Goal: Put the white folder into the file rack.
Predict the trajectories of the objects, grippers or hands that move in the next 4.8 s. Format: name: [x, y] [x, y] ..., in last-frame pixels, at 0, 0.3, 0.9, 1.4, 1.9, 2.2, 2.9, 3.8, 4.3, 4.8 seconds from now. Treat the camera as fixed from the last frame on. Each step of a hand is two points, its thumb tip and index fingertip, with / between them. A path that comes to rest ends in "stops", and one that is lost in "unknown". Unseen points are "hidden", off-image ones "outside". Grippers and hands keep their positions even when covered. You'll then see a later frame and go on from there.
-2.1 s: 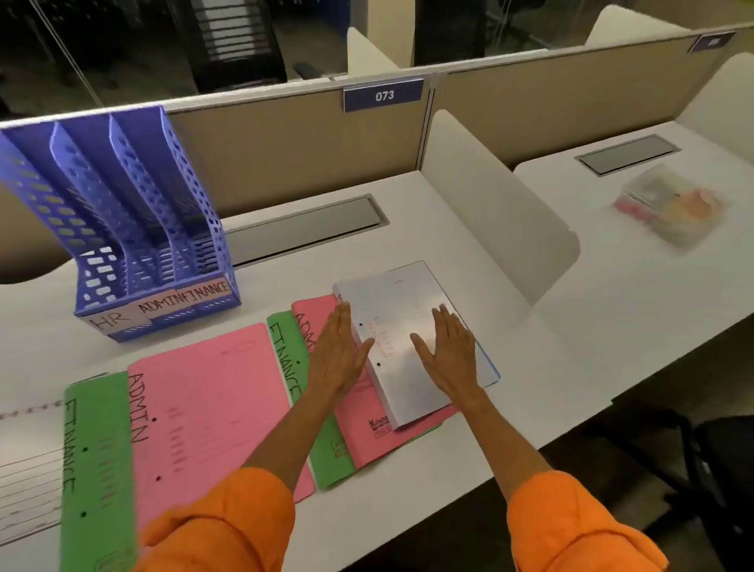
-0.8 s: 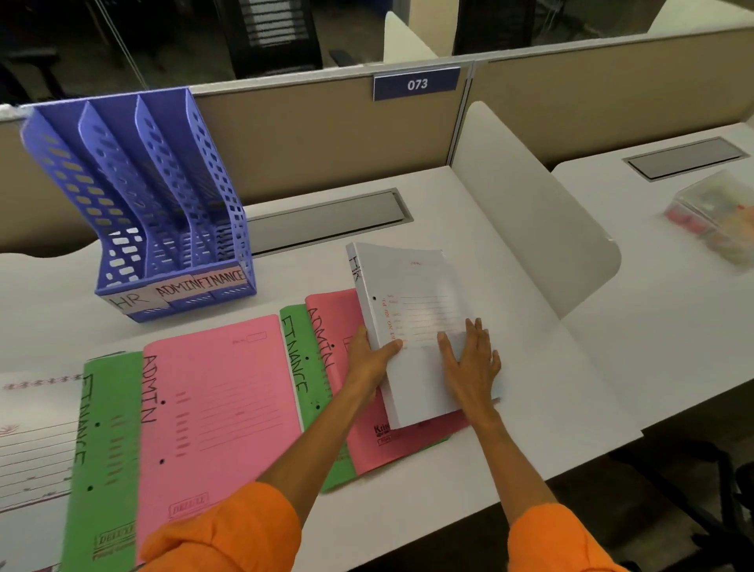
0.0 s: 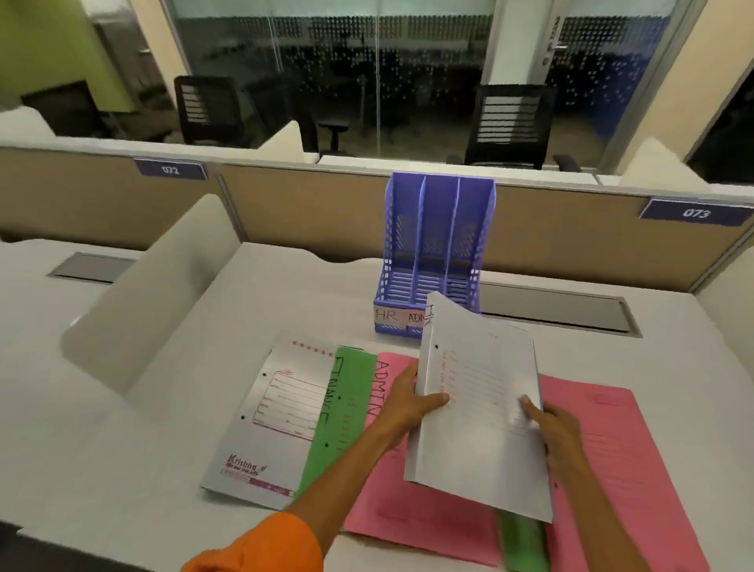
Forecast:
glossy white HR folder with orange print: [481, 407] [389, 410] [365, 416] [378, 418] [369, 419] [341, 415] [256, 408] stops
white Krishna HR folder with red print: [273, 415] [273, 415] [273, 415] [290, 415] [275, 404] [243, 403] [198, 372] [174, 424] stops
left hand: [445, 402]/[433, 372] [351, 402]/[343, 380] [250, 392]/[236, 392] [270, 413]/[250, 408] [253, 406]/[233, 398] [217, 401]/[198, 393] [205, 385]/[196, 378] [247, 381]/[241, 361] [312, 388]/[309, 362] [386, 410]/[375, 382]
right hand: [514, 399]/[517, 407] [432, 405]/[441, 400] [399, 413]/[410, 408] [411, 414]/[424, 407] [400, 412]/[411, 404] [370, 404]/[382, 399] [291, 399]/[311, 393] [281, 399]/[312, 375] [346, 405]/[377, 383] [429, 422]/[454, 400]

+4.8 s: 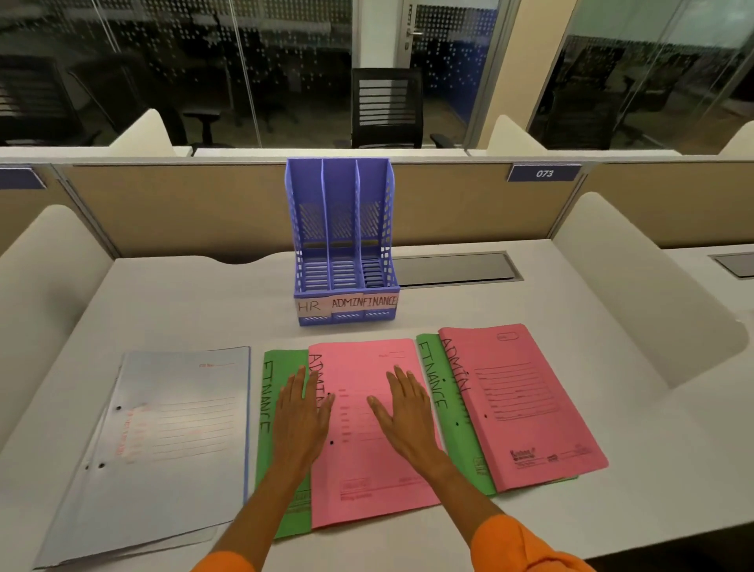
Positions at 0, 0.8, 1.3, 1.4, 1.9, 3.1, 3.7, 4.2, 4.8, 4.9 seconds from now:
light pink ADMIN folder: [371, 425] [375, 423] [377, 422] [378, 422] [385, 392] [535, 404] [534, 404] [531, 398] stops
left hand: [329, 398]/[312, 374] [336, 423]/[310, 404] [346, 422]/[323, 396] [347, 419]/[321, 391] [352, 388]/[323, 365] [508, 406]/[494, 379] [494, 412]/[496, 396] [451, 421]/[431, 401] [474, 426]/[469, 416] [475, 424]/[466, 413]
right hand: [373, 397]/[391, 370] [383, 422]/[400, 392] [382, 426]/[400, 395] [383, 424]/[402, 394] [427, 378]/[437, 379] [583, 388]/[592, 385] [573, 387]/[589, 384] [500, 396]/[518, 375] [474, 419]/[498, 389] [475, 418]/[499, 389]

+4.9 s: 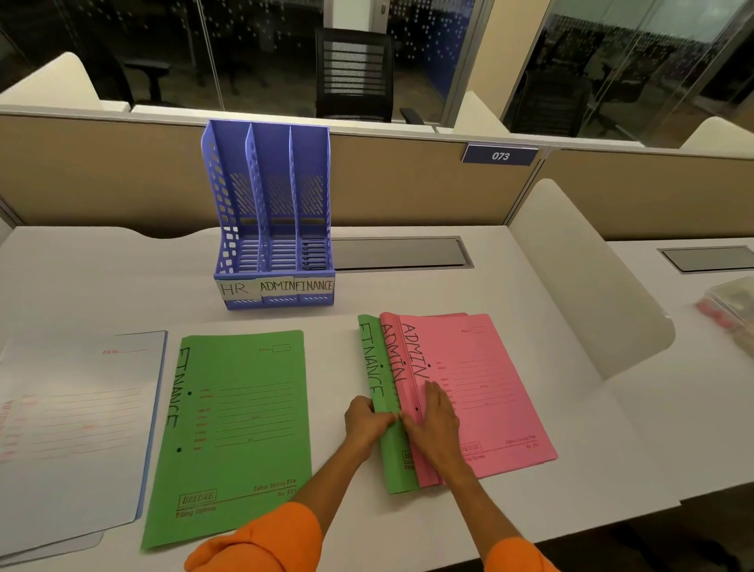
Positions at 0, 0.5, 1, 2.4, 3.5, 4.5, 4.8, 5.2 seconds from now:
glossy white HR folder with orange print: [71, 433] [71, 433] [71, 433] [71, 433] [71, 433] [75, 431] [52, 406] [89, 294]
green FINANCE folder: [384, 399] [377, 405] [349, 405] [269, 422] [271, 399] stops
left hand: [399, 419]/[390, 407] [364, 418]/[351, 404] [315, 419]/[298, 403] [195, 455]/[176, 445] [19, 437]/outside [1, 406]/outside outside outside
right hand: [402, 412]/[430, 381] [401, 414]/[422, 384] [365, 395]/[382, 371] [296, 414]/[318, 405] [68, 452]/[115, 398] [84, 455]/[131, 405] [93, 426]/[133, 385] [155, 352]/[189, 339]

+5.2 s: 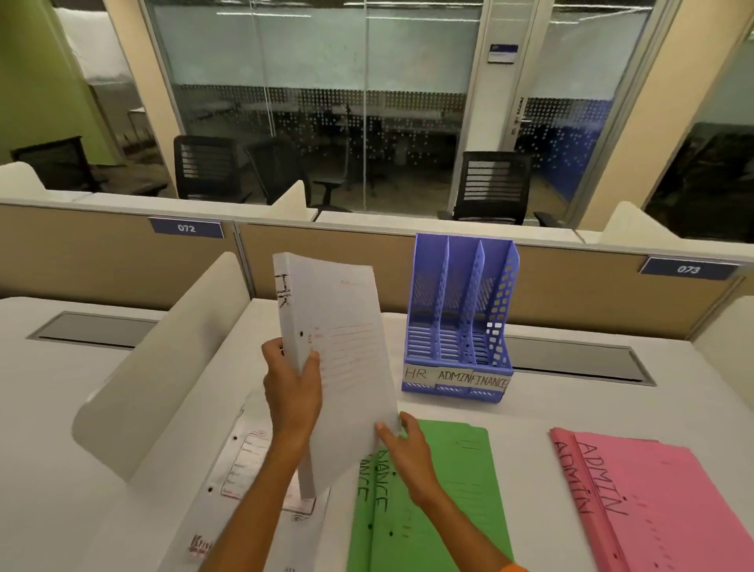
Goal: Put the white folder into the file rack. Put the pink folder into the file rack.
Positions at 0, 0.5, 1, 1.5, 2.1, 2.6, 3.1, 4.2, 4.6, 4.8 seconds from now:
glossy white HR folder with orange print: [336, 366] [413, 353] [412, 316] [409, 262] [425, 253] [422, 281] [418, 288] [410, 294] stops
left hand: [313, 349]/[290, 344] [404, 359]/[387, 354] [400, 343]/[387, 336] [407, 304]/[393, 292] [424, 301]/[409, 292] [426, 322]/[413, 318] [426, 333]/[411, 331] [368, 410]/[347, 386] [250, 456]/[242, 439] [217, 466]/[210, 455]
right hand: [377, 425]/[393, 416] [440, 418]/[440, 401] [442, 377]/[438, 367] [442, 365]/[455, 339] [440, 379]/[451, 350] [437, 382]/[450, 351] [437, 382]/[450, 350] [381, 423]/[398, 383] [299, 496]/[314, 447] [294, 521]/[307, 469]

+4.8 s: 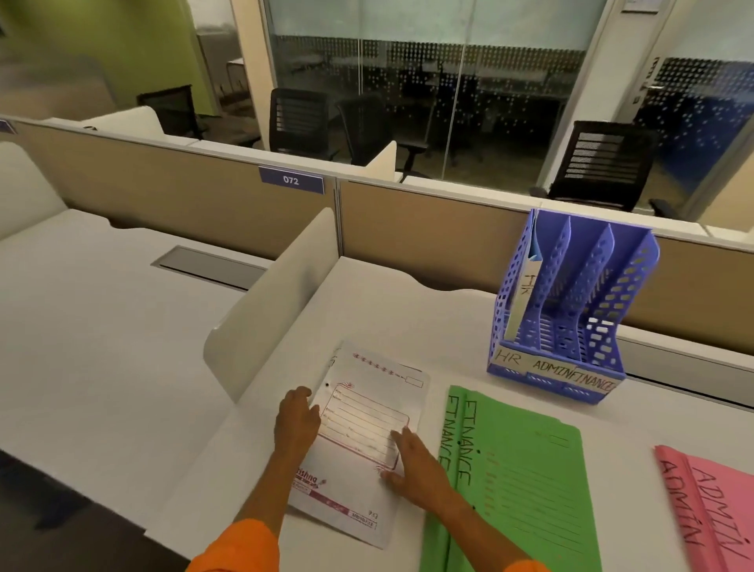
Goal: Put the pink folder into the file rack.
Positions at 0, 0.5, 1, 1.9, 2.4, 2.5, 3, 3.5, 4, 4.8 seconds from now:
white Krishna HR folder with red print: [356, 439] [358, 439] [369, 414] [518, 399] [540, 370] [548, 365] [556, 264] [561, 221] [544, 257] [537, 276]
left hand: [315, 408]/[307, 396] [329, 404]/[310, 405] [349, 382]/[334, 376] [518, 428]/[492, 406] [548, 398]/[530, 384] [548, 385]/[529, 375] [569, 310]/[555, 303] [580, 275]/[567, 265] [558, 301]/[539, 285] [552, 347]/[539, 339]
right hand: [380, 473]/[393, 428] [388, 485]/[390, 436] [391, 429]/[423, 402] [572, 376]/[559, 382] [603, 347]/[593, 339] [594, 353]/[599, 336] [563, 389]/[578, 348] [555, 394]/[575, 350] stops

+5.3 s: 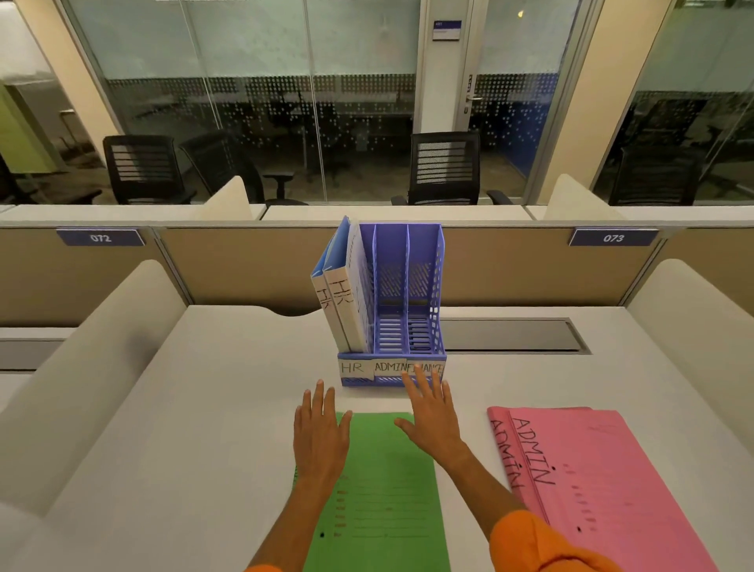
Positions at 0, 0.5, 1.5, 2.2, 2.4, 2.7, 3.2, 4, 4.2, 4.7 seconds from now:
light pink ADMIN folder: [601, 493] [601, 493] [601, 493] [625, 520] [630, 521] [634, 522] [557, 439] [427, 407] [414, 406] [359, 317]
left hand: [346, 414]/[328, 391] [365, 471]/[348, 441] [548, 491]/[535, 457] [566, 489]/[547, 479] [586, 493]/[563, 475] [597, 502]/[570, 477] [522, 435]/[504, 407] [399, 412]/[375, 398] [385, 405]/[368, 388] [350, 336]/[336, 329]
right hand: [393, 419]/[406, 370] [394, 461]/[407, 409] [579, 516]/[607, 475] [588, 523]/[601, 501] [591, 520]/[604, 500] [608, 510]/[617, 486] [601, 427]/[627, 423] [465, 366]/[457, 382] [451, 355]/[443, 363] [425, 367]/[432, 333]

